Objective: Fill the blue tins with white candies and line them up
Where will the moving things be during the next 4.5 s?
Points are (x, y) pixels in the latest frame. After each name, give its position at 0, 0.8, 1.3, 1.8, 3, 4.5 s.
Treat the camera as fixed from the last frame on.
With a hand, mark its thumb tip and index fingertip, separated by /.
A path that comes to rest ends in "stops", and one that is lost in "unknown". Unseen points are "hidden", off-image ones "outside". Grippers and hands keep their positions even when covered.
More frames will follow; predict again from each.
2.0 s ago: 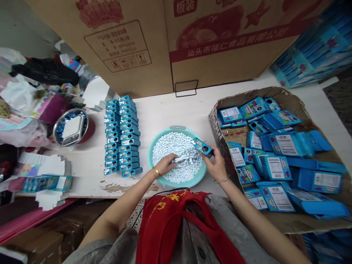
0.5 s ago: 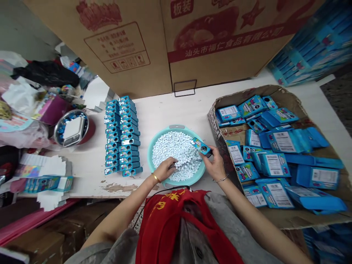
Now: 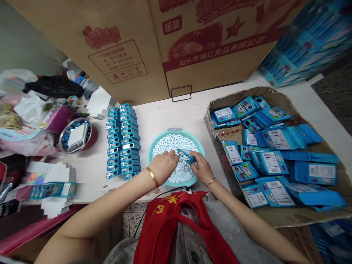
narrow metal scoop: (180, 155) (165, 118) (139, 102) (150, 107) (173, 156) (177, 157)
blue candy box: (186, 156) (170, 123) (139, 108) (140, 105) stops
blue candy box: (272, 162) hidden hidden (225, 145) (192, 149) (195, 146)
left hand: (173, 161)/(175, 163) (165, 127)/(164, 121) (136, 111)/(137, 107) (146, 114)/(147, 112) (167, 159)/(170, 155) (172, 163)/(175, 157)
right hand: (193, 163)/(189, 154) (238, 136)/(237, 134) unknown

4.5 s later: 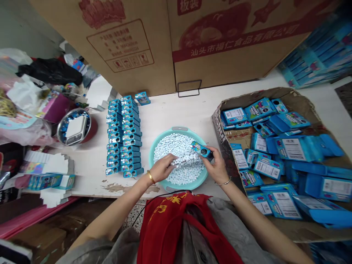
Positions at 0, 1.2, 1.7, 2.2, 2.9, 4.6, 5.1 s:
narrow metal scoop: (181, 160) (185, 161) (183, 158) (176, 145) (184, 166) (142, 98) (157, 127)
blue candy box: (201, 150) (200, 149) (191, 154) (193, 152) (196, 149) (136, 97) (139, 95)
blue candy box: (250, 178) (250, 178) (250, 178) (250, 178) (250, 178) hidden (250, 163)
left hand: (176, 166)/(179, 160) (180, 168)/(185, 163) (173, 164)/(178, 159) (167, 152)/(172, 149) (179, 171)/(181, 166) (139, 106)/(140, 100) (154, 133)/(152, 129)
right hand: (203, 157)/(204, 148) (201, 155)/(204, 146) (198, 161)/(194, 152) (197, 159)/(196, 150) (197, 155)/(199, 147) unknown

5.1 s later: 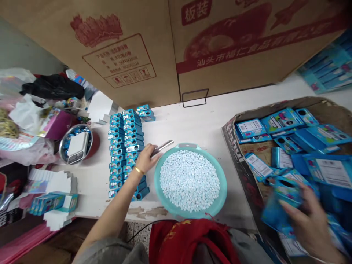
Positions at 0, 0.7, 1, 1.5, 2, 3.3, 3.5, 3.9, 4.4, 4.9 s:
narrow metal scoop: (163, 147) (163, 161) (170, 145) (178, 167) (191, 171) (193, 163) (192, 169) (198, 177) (181, 165) (197, 173)
teal basin of white candies: (190, 182) (195, 183) (192, 175) (193, 172) stops
blue candy box: (286, 199) (229, 188) (220, 206) (222, 186) (223, 177) (218, 166) (220, 165) (205, 171) (211, 169) (220, 163)
left hand: (161, 154)/(159, 149) (167, 169)/(163, 171) (167, 153)/(166, 151) (174, 174)/(177, 172) (186, 176)/(188, 167) (188, 170)/(192, 166) (190, 174)/(194, 168) (188, 182)/(191, 177) (174, 169)/(176, 168) (190, 179)/(193, 173)
right hand: (273, 201)/(285, 182) (239, 180)/(231, 177) (227, 202)/(227, 192) (229, 180)/(222, 175) (226, 186)/(232, 175) (222, 177)/(226, 166) (223, 176)/(228, 166) (214, 181)/(210, 171) (219, 180)/(219, 170) (224, 175)/(228, 165)

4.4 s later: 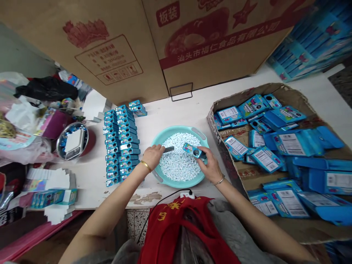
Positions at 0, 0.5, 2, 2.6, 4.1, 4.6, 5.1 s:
narrow metal scoop: (168, 150) (183, 157) (180, 160) (180, 155) (169, 140) (180, 156) (181, 155)
blue candy box: (194, 151) (201, 145) (197, 148) (188, 158) (140, 115) stops
blue candy box: (235, 147) (235, 147) (235, 147) (235, 147) (227, 143) (212, 203) (211, 159)
left hand: (161, 153)/(164, 152) (177, 162)/(180, 157) (174, 164)/(176, 159) (170, 161)/(173, 157) (164, 145)/(166, 143) (177, 164)/(183, 159) (174, 160)/(176, 153)
right hand: (199, 158)/(198, 149) (202, 153)/(205, 144) (200, 154)/(201, 146) (193, 164)/(190, 155) (232, 153)/(238, 133) (216, 188)/(196, 174) (208, 163)/(213, 154)

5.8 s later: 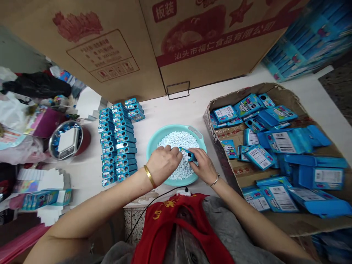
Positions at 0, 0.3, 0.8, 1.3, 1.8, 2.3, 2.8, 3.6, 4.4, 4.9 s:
narrow metal scoop: (181, 152) (179, 155) (169, 151) (180, 153) (182, 153) (168, 156) (183, 155) (183, 155) (177, 155) (176, 155)
blue candy box: (188, 155) (186, 154) (198, 148) (203, 146) (186, 154) (199, 147) (202, 145) (187, 154) (195, 147) (186, 153)
left hand: (176, 158)/(175, 159) (172, 157)/(172, 158) (165, 154)/(168, 153) (173, 158)/(175, 154) (175, 157)/(175, 159) (162, 157)/(165, 158) (175, 161)/(178, 156) (175, 159)/(175, 159) (177, 158)/(180, 153) (168, 160)/(171, 155)
right hand: (192, 161)/(186, 151) (190, 159)/(185, 150) (199, 154)/(201, 145) (202, 152)/(206, 142) (192, 159)/(187, 149) (200, 153)/(201, 144) (202, 151)/(205, 142) (193, 159)/(188, 149) (193, 152)/(197, 144) (191, 157)/(188, 149)

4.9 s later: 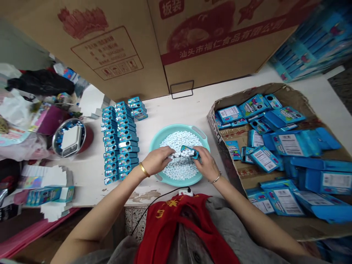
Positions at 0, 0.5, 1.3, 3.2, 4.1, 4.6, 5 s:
narrow metal scoop: (180, 155) (175, 146) (177, 156) (169, 168) (175, 154) (185, 156) (166, 147)
blue candy box: (189, 153) (191, 153) (187, 153) (139, 117) stops
blue candy box: (233, 150) (233, 150) (233, 150) (220, 174) (201, 157) (193, 158) (198, 151)
left hand: (172, 159)/(175, 155) (164, 152)/(167, 150) (171, 160)/(175, 158) (163, 173)/(165, 172) (169, 159)/(174, 152) (176, 159)/(182, 159) (158, 149)/(162, 149)
right hand: (195, 158)/(192, 149) (194, 159)/(194, 150) (192, 158)/(190, 149) (234, 159)/(211, 168) (203, 163)/(205, 155) (195, 163)/(193, 155) (201, 158)/(203, 150)

